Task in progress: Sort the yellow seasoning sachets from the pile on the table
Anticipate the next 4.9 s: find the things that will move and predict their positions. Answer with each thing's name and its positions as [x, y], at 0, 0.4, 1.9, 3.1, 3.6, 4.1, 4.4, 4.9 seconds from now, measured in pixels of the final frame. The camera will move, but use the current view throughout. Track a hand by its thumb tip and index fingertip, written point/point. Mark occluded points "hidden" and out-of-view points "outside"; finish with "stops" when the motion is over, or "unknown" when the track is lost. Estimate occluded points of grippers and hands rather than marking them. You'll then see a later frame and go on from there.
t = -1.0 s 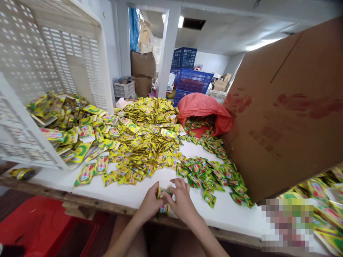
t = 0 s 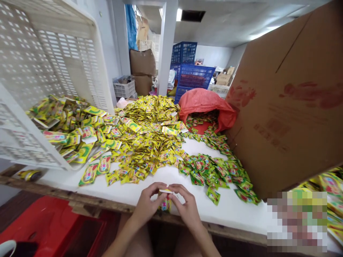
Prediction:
yellow-green printed pouch: hidden hidden [131, 161] [151, 187] [153, 189] [168, 194] [177, 200] [177, 202]
small bunch of seasoning sachets: hidden hidden hidden [194, 176] [211, 191] [213, 206] [200, 184] [179, 182]
left hand: [165, 193]/[168, 189] [165, 186]/[168, 184] [121, 168]/[127, 162] [155, 185]/[151, 177] [159, 186]/[153, 178] [176, 193]/[173, 187] [185, 200]/[185, 195] [183, 200]/[184, 198]
right hand: [172, 193]/[168, 190] [171, 187]/[169, 188] [172, 194]/[164, 191] [198, 175]/[195, 172] [212, 194]/[212, 186] [213, 206]/[215, 202] [200, 187]/[202, 183] [184, 183]/[180, 181]

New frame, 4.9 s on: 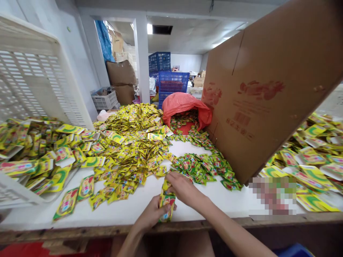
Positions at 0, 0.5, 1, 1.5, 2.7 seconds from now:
small bunch of seasoning sachets: [167, 187] [165, 190] [163, 193] hidden hidden
left hand: [172, 205]/[174, 202] [170, 203]/[171, 193] [169, 204]/[169, 196] [167, 200]/[166, 194] [160, 197]/[163, 197]
right hand: [172, 187]/[167, 186] [166, 192]/[167, 192] [164, 192]/[165, 193] [167, 195]/[166, 190] [166, 198]/[163, 197]

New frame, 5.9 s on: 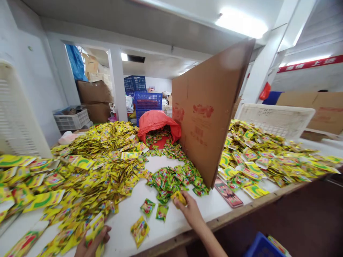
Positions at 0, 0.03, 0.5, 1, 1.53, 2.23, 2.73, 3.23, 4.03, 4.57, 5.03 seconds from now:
yellow-green printed pouch: [95, 233] [96, 233] [96, 233] [98, 232] [96, 234] [107, 233] [114, 233] [112, 235] [101, 236] [108, 237] [112, 240]
yellow seasoning sachet: [179, 198] [181, 196] [174, 204] [169, 202] [162, 214] [162, 222] [144, 202] [122, 215] [111, 222] [118, 224] hidden
green seasoning sachet: [162, 212] [162, 212] [162, 212] [162, 212] [161, 220] [147, 214] [134, 208] hidden hidden hidden hidden
right hand: [176, 201]/[176, 199] [177, 199]/[178, 196] [171, 206]/[174, 205] [166, 205]/[167, 195] [164, 214]/[164, 205] [165, 234]/[159, 222] [139, 200]/[139, 197] [122, 215]/[121, 212] [116, 222]/[114, 215] [119, 226]/[116, 225] [126, 225]/[125, 219]

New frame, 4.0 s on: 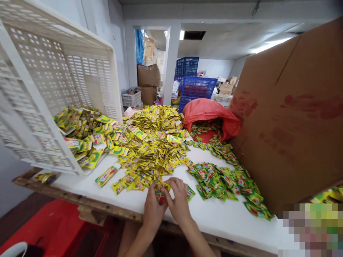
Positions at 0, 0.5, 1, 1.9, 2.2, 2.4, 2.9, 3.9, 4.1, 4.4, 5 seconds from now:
yellow-green printed pouch: [160, 195] [165, 200] [169, 206] [171, 206] [170, 204] [171, 206] [169, 208] hidden hidden hidden hidden
yellow-green printed pouch: [107, 175] [107, 175] [107, 175] [107, 175] [107, 175] [107, 175] [107, 175] [112, 172] [112, 172] [121, 179] [150, 194]
yellow seasoning sachet: [181, 206] [181, 206] [181, 206] [181, 206] [181, 206] [181, 206] [181, 206] [181, 206] [181, 206] [180, 206] [196, 195]
left hand: [166, 196]/[158, 182] [168, 197]/[161, 183] [169, 199]/[166, 189] [169, 196]/[170, 193] [171, 197]/[169, 191] [171, 193]/[171, 193] [168, 196]/[170, 195] [121, 175]/[117, 167] [117, 174]/[109, 167] [130, 179]/[121, 171] [157, 194]/[151, 184]
right hand: [166, 189]/[165, 183] [168, 193]/[165, 191] [174, 196]/[172, 191] [175, 196]/[173, 194] [174, 197]/[173, 193] [174, 194]/[173, 195] [175, 197]/[172, 197] unknown

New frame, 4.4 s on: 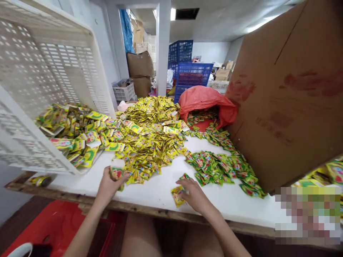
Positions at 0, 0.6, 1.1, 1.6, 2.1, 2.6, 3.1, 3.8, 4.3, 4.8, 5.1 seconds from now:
yellow-green printed pouch: [117, 176] [148, 187] [150, 188] [161, 194] [178, 204] [179, 201] [176, 202] [173, 203] [172, 201] stops
yellow seasoning sachet: [178, 195] [194, 183] [186, 175] [184, 182] [186, 178] [194, 168] [177, 181] stops
left hand: [127, 175]/[117, 168] [156, 187]/[149, 177] [158, 188]/[150, 178] [169, 193]/[164, 180] [181, 196]/[181, 189] [181, 194]/[183, 189] [178, 193]/[181, 186] stops
right hand: [182, 194]/[177, 184] [190, 181]/[193, 181] [184, 175]/[186, 172] [182, 181]/[186, 179] [183, 177]/[184, 177] [190, 171]/[188, 169] [182, 179]/[180, 178] [181, 182]/[179, 180] [179, 181]/[178, 180] [177, 181]/[178, 183] [178, 182]/[179, 180]

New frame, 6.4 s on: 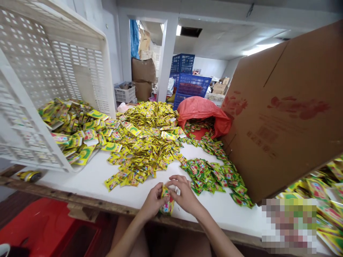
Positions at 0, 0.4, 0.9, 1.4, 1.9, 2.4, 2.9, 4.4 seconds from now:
yellow-green printed pouch: [167, 201] [168, 202] [167, 202] [169, 201] [170, 201] [170, 202] [170, 203] [184, 205]
left hand: [171, 198]/[169, 190] [171, 197]/[168, 188] [170, 196]/[167, 187] [169, 196]/[168, 189] [169, 194]/[171, 190] [171, 190]/[172, 191] [170, 195]/[172, 192] [184, 212]/[178, 187]
right hand: [171, 191]/[166, 188] [173, 191]/[170, 192] [174, 191]/[172, 190] [176, 195]/[175, 191] [176, 193]/[172, 189] [176, 194]/[172, 192] [178, 194]/[173, 192] unknown

